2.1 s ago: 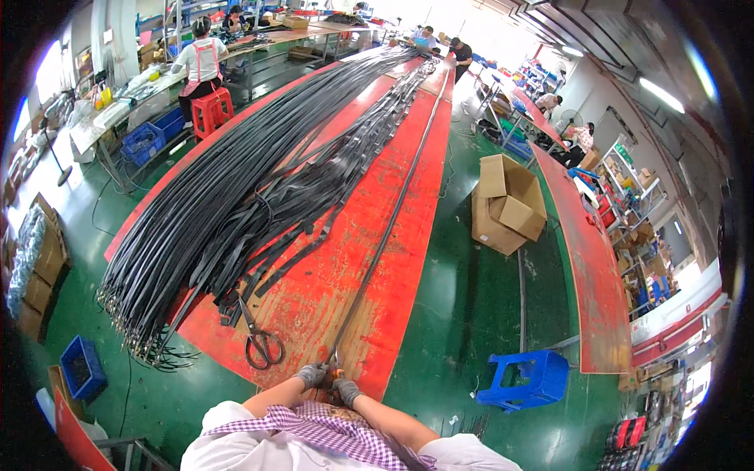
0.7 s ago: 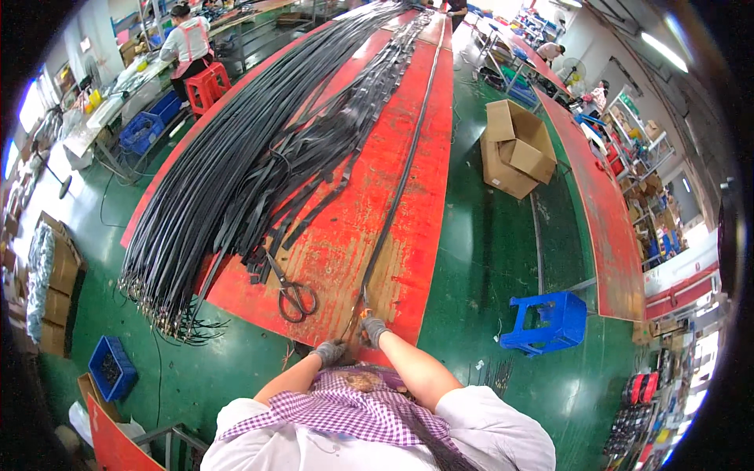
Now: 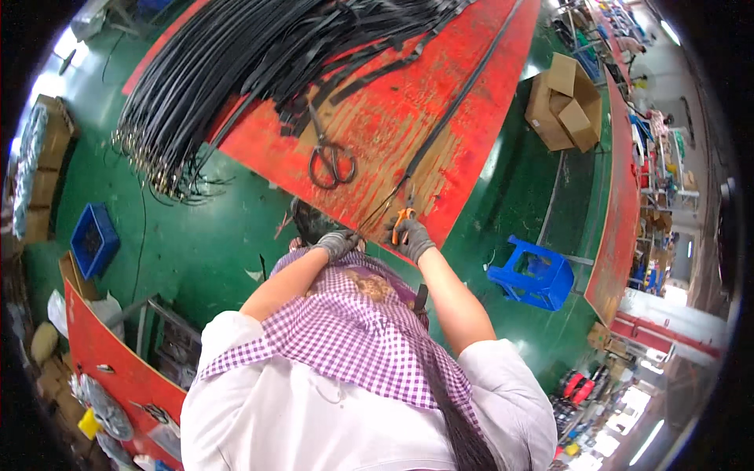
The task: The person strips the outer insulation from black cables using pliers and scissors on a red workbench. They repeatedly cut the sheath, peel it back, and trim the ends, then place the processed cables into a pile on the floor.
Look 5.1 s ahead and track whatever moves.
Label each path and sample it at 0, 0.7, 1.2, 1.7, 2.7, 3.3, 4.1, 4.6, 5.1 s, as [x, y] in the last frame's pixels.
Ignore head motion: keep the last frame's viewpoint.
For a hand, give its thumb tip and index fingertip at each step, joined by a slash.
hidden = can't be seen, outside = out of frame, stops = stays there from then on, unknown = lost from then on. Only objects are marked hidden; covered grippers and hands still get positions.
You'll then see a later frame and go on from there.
orange-handled pliers: [405, 217] [388, 143] stops
large black scissors: [326, 151] [318, 147] [355, 195] [384, 237] [384, 219] [383, 215] [384, 219] [378, 214] [377, 212]
long black sleeved cable: [457, 101] [451, 87] [435, 115] [434, 133] [441, 120] [441, 110] [452, 111] [460, 87] [430, 131]
left hand: [358, 237]/[352, 237] [346, 269]/[345, 260] [347, 274]/[345, 267] [335, 256]/[331, 247] [332, 244]/[331, 239] [334, 243]/[330, 237] [342, 245]/[343, 239] [346, 255]/[348, 248] [348, 266]/[358, 261]
right hand: [399, 220]/[396, 219] [327, 172]/[336, 146] [358, 208]/[360, 201] [375, 237]/[378, 239] [376, 222]/[375, 222] [374, 216]/[375, 218] [385, 214]/[381, 217] [372, 212]/[367, 214] [377, 207]/[373, 216]

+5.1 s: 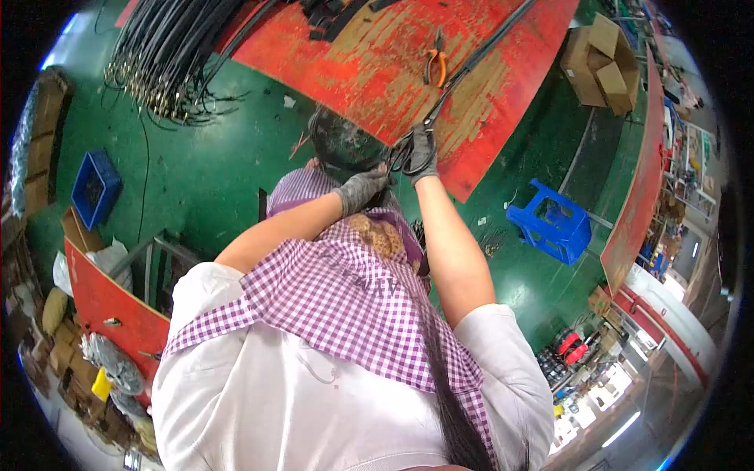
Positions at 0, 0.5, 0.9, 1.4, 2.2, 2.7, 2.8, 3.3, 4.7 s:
large black scissors: [422, 130] [422, 128] [419, 203] [405, 185] [388, 70] [380, 67] stops
long black sleeved cable: [482, 53] [481, 45] [486, 42] [487, 36] [545, 19] [587, 24] [574, 16] [613, 26] hidden
left hand: [382, 188]/[392, 183] [382, 173]/[384, 175] [377, 167]/[379, 168] [375, 166]/[378, 167] [393, 112]/[393, 109] [463, 81]/[454, 57] [452, 72]/[442, 57] [498, 59]/[496, 64] [180, 26]/[183, 33]
right hand: [419, 125]/[413, 135] [417, 129]/[415, 133] [425, 195]/[418, 201] [405, 185]/[401, 189] [387, 105]/[388, 97] [435, 187]/[433, 187] [437, 187]/[434, 189] [436, 180]/[433, 179] [357, 154]/[357, 153]

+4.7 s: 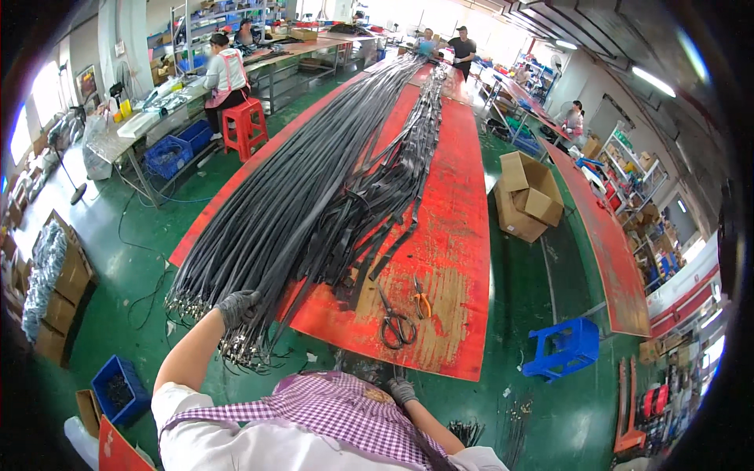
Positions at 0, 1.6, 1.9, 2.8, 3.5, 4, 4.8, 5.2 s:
long black sleeved cable: [323, 203] [305, 234] [279, 263] hidden hidden hidden hidden hidden
left hand: [259, 296]/[261, 302] [262, 354]/[263, 355] [252, 339]/[252, 335] [252, 366]/[253, 364] [284, 358]/[267, 358] [507, 417]/[523, 403] [348, 315]/[349, 318] [353, 296]/[350, 292]
right hand: [391, 383]/[390, 383] [389, 389]/[393, 387] [400, 394]/[405, 396] [399, 392]/[400, 396] [389, 392]/[391, 393] [395, 409]/[400, 404] [366, 351]/[369, 345] [389, 286]/[395, 291]

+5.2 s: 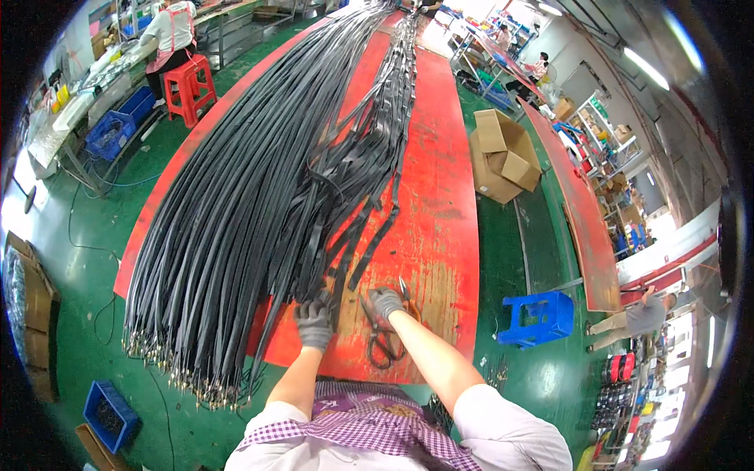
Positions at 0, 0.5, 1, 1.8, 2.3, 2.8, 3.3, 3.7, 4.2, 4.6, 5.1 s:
flat black sleeve strip: hidden hidden [399, 171] [408, 132] [450, 144] [445, 198] [455, 227] stops
left hand: [327, 313]/[323, 308] [321, 317]/[318, 315] [322, 318]/[319, 316] [321, 319]/[318, 315] [323, 314]/[318, 313] [321, 318]/[319, 312] [330, 375]/[329, 376] [438, 415]/[434, 409] [462, 425]/[458, 420] [473, 428]/[466, 425] [456, 439]/[452, 436]
right hand: [367, 292]/[374, 294] [365, 262]/[371, 263] [389, 188]/[393, 194] [422, 142]/[417, 143] [467, 208]/[464, 215] [443, 313]/[440, 320] [377, 452]/[360, 449] outside [473, 470]/[473, 466] outside [442, 463]/[438, 465]

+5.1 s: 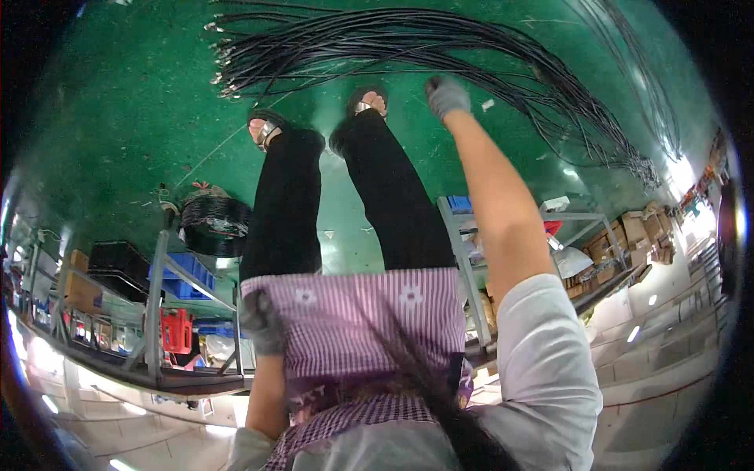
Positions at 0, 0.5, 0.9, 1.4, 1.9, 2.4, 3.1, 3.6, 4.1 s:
black cable with ring terminal: hidden [402, 22] [493, 131] [514, 305] [238, 372] [211, 184] [256, 452] outside [270, 464]
thin gray wire with brass connector: hidden hidden hidden hidden hidden outside [273, 378] outside outside
left hand: [265, 296]/[261, 292] [252, 328]/[241, 314] [237, 290]/[235, 284] outside [135, 393]/[128, 377] [194, 230]/[199, 219] [190, 408]/[196, 402] outside outside
right hand: [428, 86]/[434, 86] [395, 19]/[404, 12] [377, 185]/[367, 172] outside [261, 318]/[246, 314] outside [335, 422]/[325, 406] outside outside

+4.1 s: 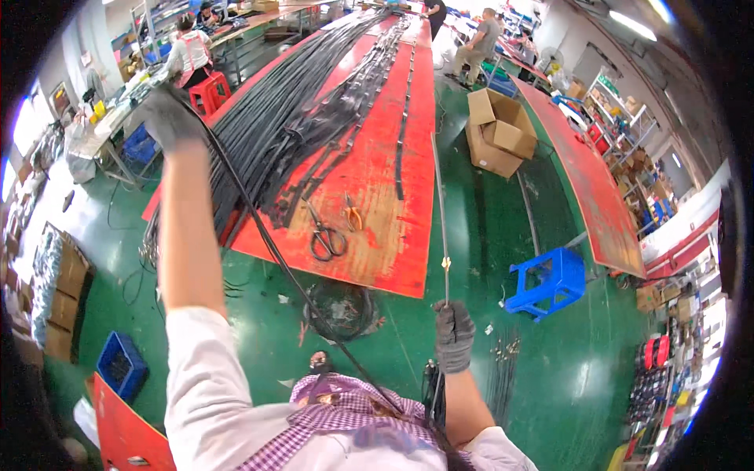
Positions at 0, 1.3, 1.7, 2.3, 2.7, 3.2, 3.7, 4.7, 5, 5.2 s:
black cable with ring terminal: [295, 283] [371, 371] [389, 412] [410, 413] [408, 412] [403, 428] [417, 408] [432, 410] [413, 395] [394, 421]
thin gray wire with brass connector: [447, 277] [458, 368] [473, 387] [478, 392] [477, 388] [483, 372] [474, 380] [487, 369] [475, 348] [468, 341]
left hand: [165, 91]/[167, 99] [420, 283]/[415, 269] [448, 320]/[441, 306] [467, 317]/[459, 308] [470, 319]/[462, 310] [470, 363]/[473, 350] [460, 371]/[466, 354] [434, 359]/[436, 329] [427, 349]/[438, 327] [451, 355]/[458, 337]
right hand: [446, 311]/[440, 312] [464, 401]/[461, 396] [475, 419]/[470, 414] [476, 424]/[469, 422] [476, 421]/[469, 418] [484, 399]/[470, 395] [476, 376]/[487, 356] [489, 365]/[484, 356] [475, 350]/[470, 339] [466, 355]/[462, 343]

